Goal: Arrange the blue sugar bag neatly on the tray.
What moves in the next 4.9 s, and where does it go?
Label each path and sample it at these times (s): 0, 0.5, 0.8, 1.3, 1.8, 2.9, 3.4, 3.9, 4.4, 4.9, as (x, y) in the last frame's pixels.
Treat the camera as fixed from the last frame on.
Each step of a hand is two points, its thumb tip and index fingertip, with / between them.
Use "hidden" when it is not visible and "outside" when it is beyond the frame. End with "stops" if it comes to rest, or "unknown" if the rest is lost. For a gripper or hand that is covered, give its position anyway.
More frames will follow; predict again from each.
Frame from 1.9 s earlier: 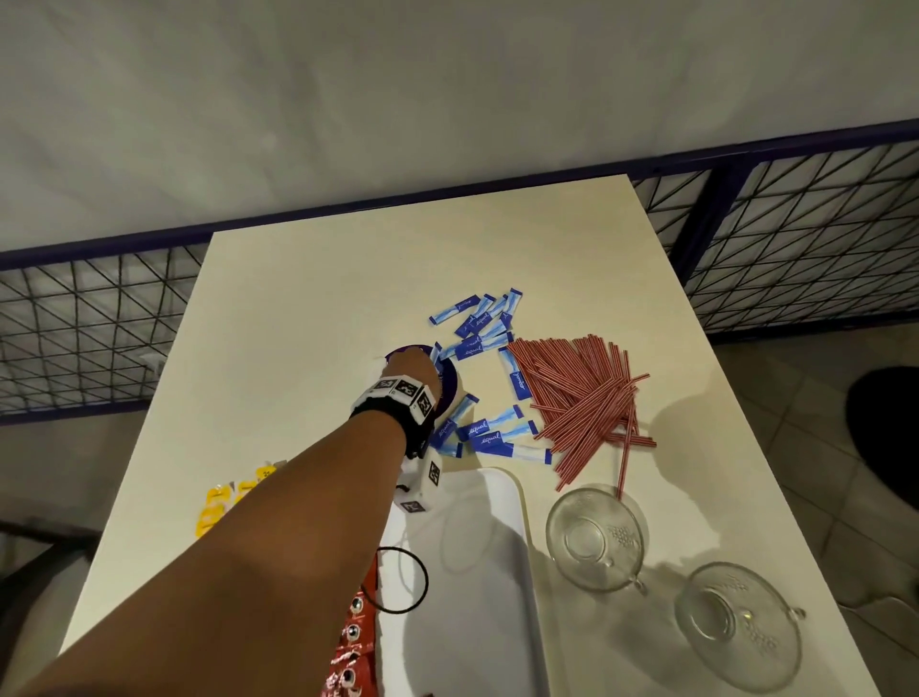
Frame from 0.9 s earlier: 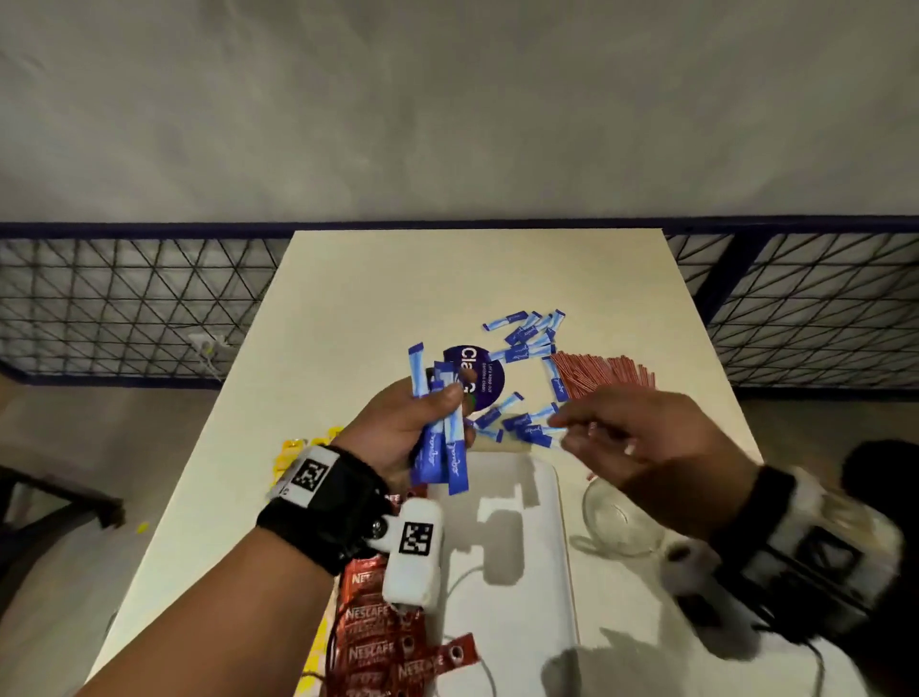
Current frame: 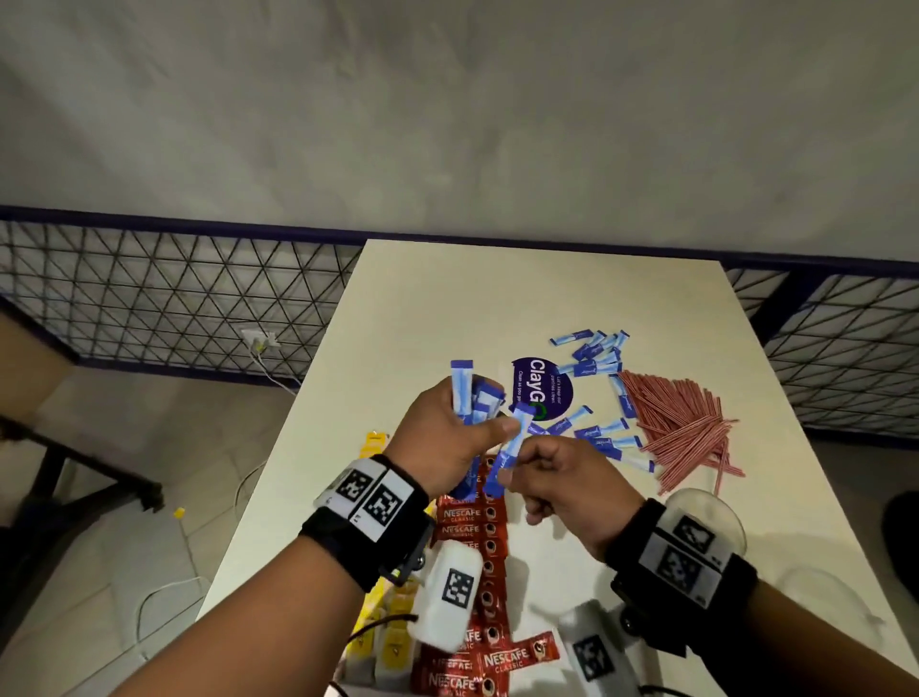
bunch of blue sugar sachets: (471, 424) (469, 437) (417, 464) (395, 491) (388, 496) (409, 532) (404, 533) (412, 550) stops
blue sugar sachet: (510, 448) (533, 446) (548, 473) (533, 469) stops
red Nescafe sachet: (518, 655) (518, 655) (518, 655) (518, 655) (518, 655) (514, 650) (503, 654) (493, 656) (477, 661) (469, 661)
left hand: (511, 418)/(496, 400) (504, 443)/(499, 420) (446, 467)/(440, 451) (423, 495)/(417, 479) (419, 500)/(410, 485) (443, 543)/(434, 525) (434, 543)/(425, 530) (442, 567)/(433, 542) stops
right hand: (502, 477)/(518, 481) (563, 444)/(561, 446) (573, 475)/(570, 478) (549, 459)/(558, 482) (544, 466)/(555, 485) (533, 653)/(531, 639) (524, 654)/(519, 639) (526, 665)/(536, 644) (514, 695)/(533, 689) (518, 687)/(527, 686)

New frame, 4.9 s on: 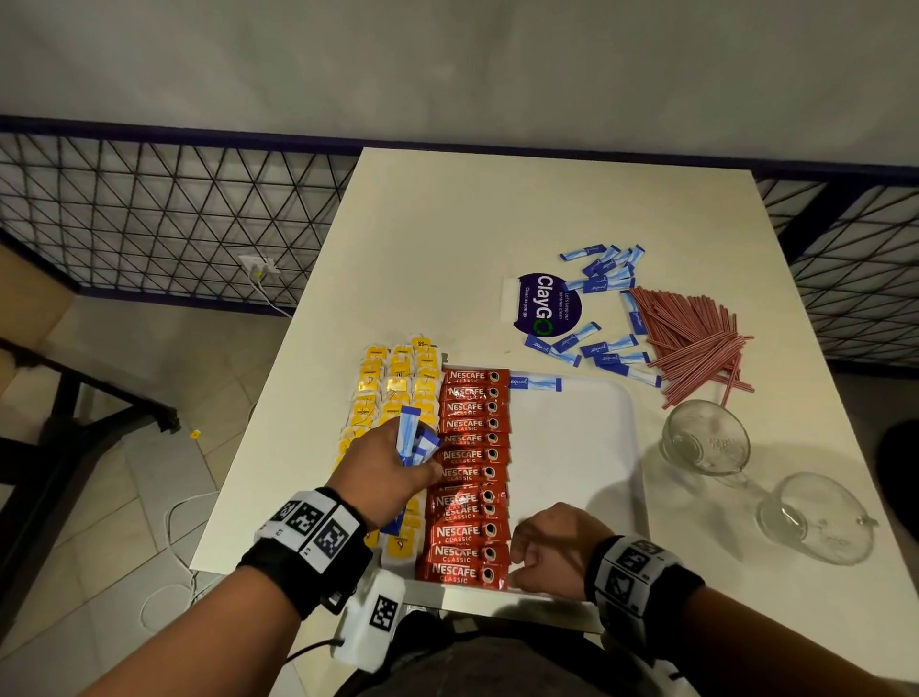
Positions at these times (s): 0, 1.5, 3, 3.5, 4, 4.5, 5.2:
bunch of blue sugar sachets: (412, 450) (464, 390) (426, 374) (401, 386) (396, 386) (418, 392) (470, 392)
blue sugar sachet: hidden (531, 386) (553, 412) (534, 397) (534, 396) (534, 392) (536, 388)
left hand: (441, 464)/(431, 443) (494, 381)/(487, 385) (462, 369)/(451, 365) (434, 386)/(424, 385) (431, 387)/(416, 388) (452, 399)/(438, 403) (512, 376)/(500, 366)
right hand: (516, 573)/(524, 574) (562, 383)/(566, 388) (585, 422)/(585, 417) (561, 398)/(556, 403) (558, 394)/(554, 406) (548, 366)/(561, 394) (562, 350)/(562, 359)

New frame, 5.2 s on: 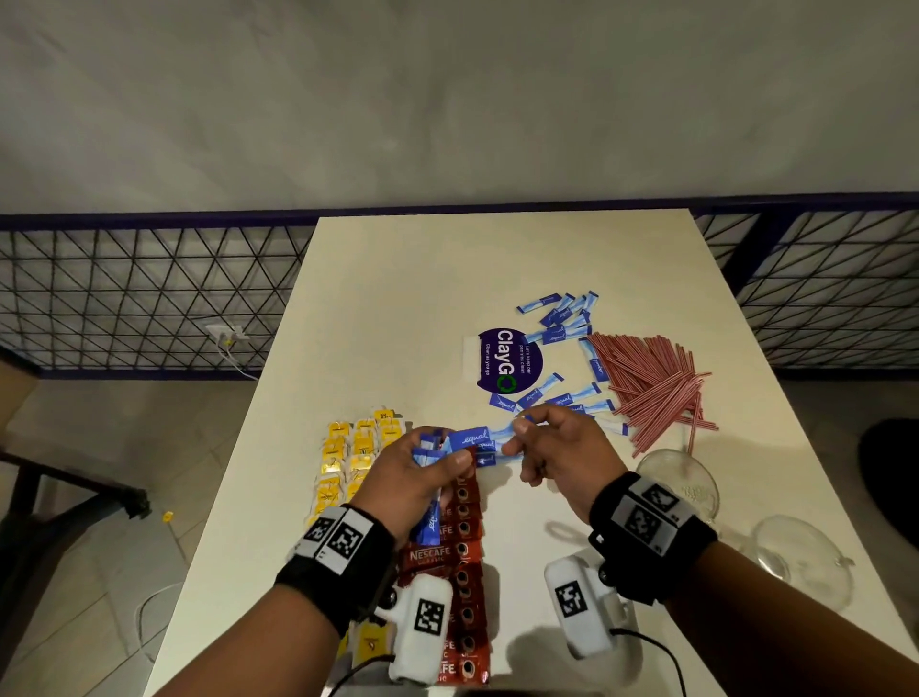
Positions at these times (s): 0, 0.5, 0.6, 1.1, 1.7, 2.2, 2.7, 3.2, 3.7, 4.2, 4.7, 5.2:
bunch of blue sugar sachets: (428, 474) (392, 476) (387, 480) (370, 486) (374, 485) (375, 488) (374, 487) (429, 481) (414, 480) (385, 489) (371, 494) (373, 494)
blue sugar sachet: (482, 435) (514, 481) (504, 480) (501, 468) stops
blue sugar sachet: hidden hidden hidden hidden hidden hidden hidden (456, 469) (495, 443) (508, 486) stops
left hand: (468, 454)/(457, 442) (424, 459)/(409, 449) (419, 464)/(407, 457) (404, 471)/(393, 464) (409, 470)/(395, 465) (406, 475)/(395, 471) (405, 474)/(395, 469) (466, 482)/(453, 462) (442, 452)/(441, 444) (413, 466)/(409, 459) (400, 473)/(393, 466) (401, 473)/(397, 467)
right hand: (516, 421)/(517, 431) (547, 476)/(539, 480) (537, 470)/(530, 475) (523, 461)/(530, 478) (521, 454)/(538, 479) (503, 451)/(495, 431) (502, 456)/(498, 440) (459, 449)/(468, 471) (532, 438)/(529, 449) (533, 476)/(534, 488) (523, 468)/(537, 485) (520, 466)/(538, 488)

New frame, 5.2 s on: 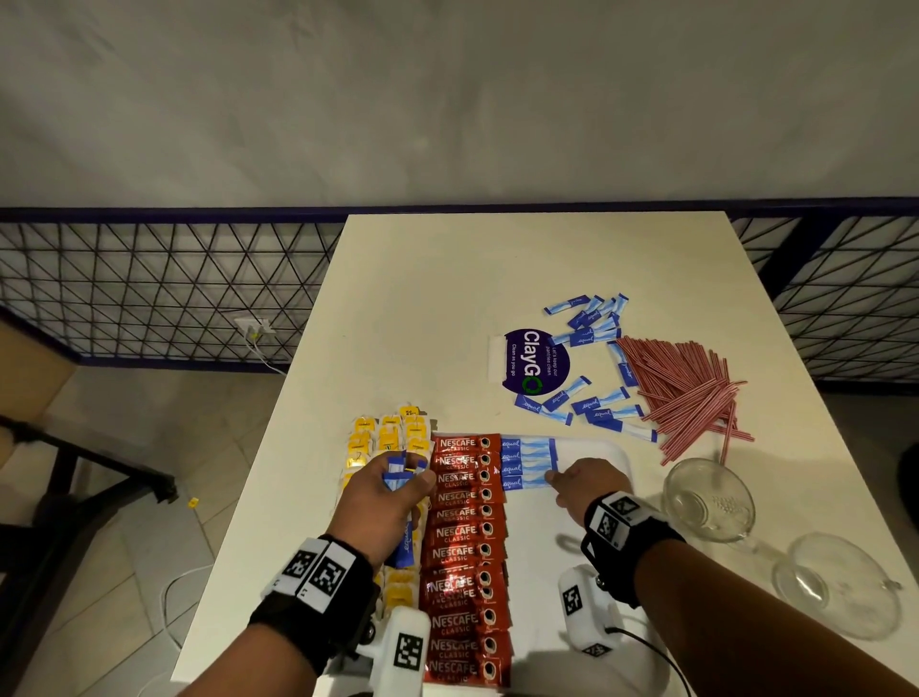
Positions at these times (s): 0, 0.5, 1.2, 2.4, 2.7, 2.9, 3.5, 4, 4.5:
bunch of blue sugar sachets: (399, 490) (472, 496) (441, 495) (418, 491) (406, 493) (405, 494) (408, 492) (426, 506) (419, 507)
blue sugar sachet: hidden (492, 489) (528, 473) (535, 505) (532, 496) stops
left hand: (428, 471)/(423, 464) (506, 499)/(501, 451) (465, 467)/(466, 470) (448, 477)/(441, 472) (439, 481)/(431, 476) (437, 481)/(430, 478) (440, 482)/(432, 477) (459, 490)/(447, 495) (453, 495)/(441, 497)
right hand: (545, 469)/(563, 493) (497, 467)/(501, 486) (567, 462)/(561, 469) (569, 513)/(565, 510) (550, 488)/(559, 503) (550, 487)/(559, 502) (546, 484)/(561, 503) (556, 461)/(551, 459) (546, 458)/(541, 441)

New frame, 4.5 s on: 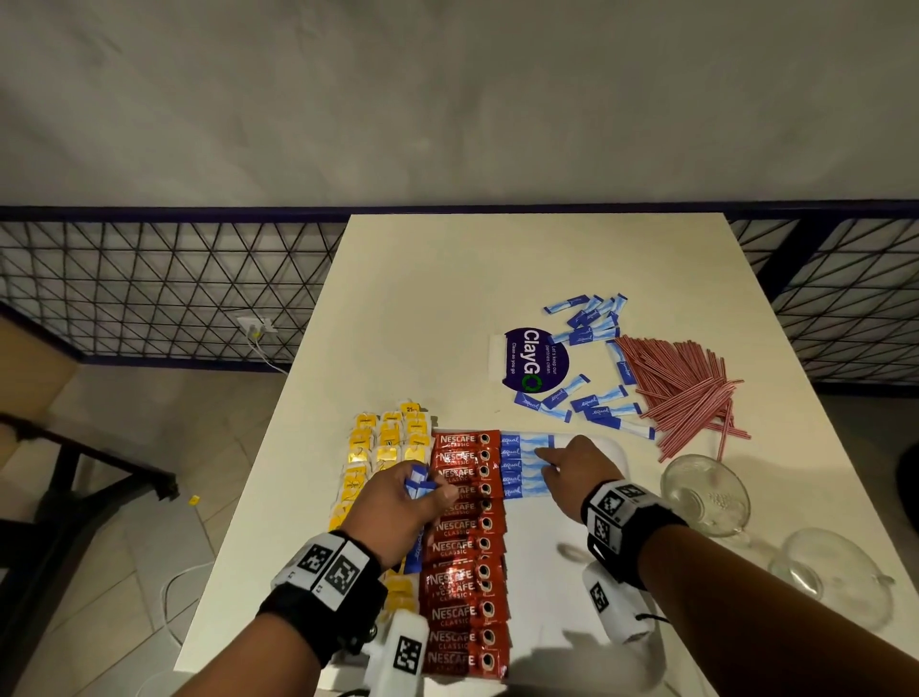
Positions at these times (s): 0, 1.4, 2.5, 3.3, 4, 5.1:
bunch of blue sugar sachets: (419, 500) (418, 500) (483, 500) (450, 487) (445, 472) (404, 495)
blue sugar sachet: hidden hidden (495, 487) (510, 455) (513, 457) (533, 506)
left hand: (453, 488)/(441, 490) (451, 490)/(439, 492) (510, 512)/(504, 479) (482, 465)/(473, 474) (478, 456)/(476, 448) (431, 483)/(432, 475)
right hand: (545, 454)/(540, 438) (522, 482)/(519, 473) (506, 477)/(506, 494) (549, 447)/(544, 451) (550, 453)/(551, 464) (556, 498)/(565, 519)

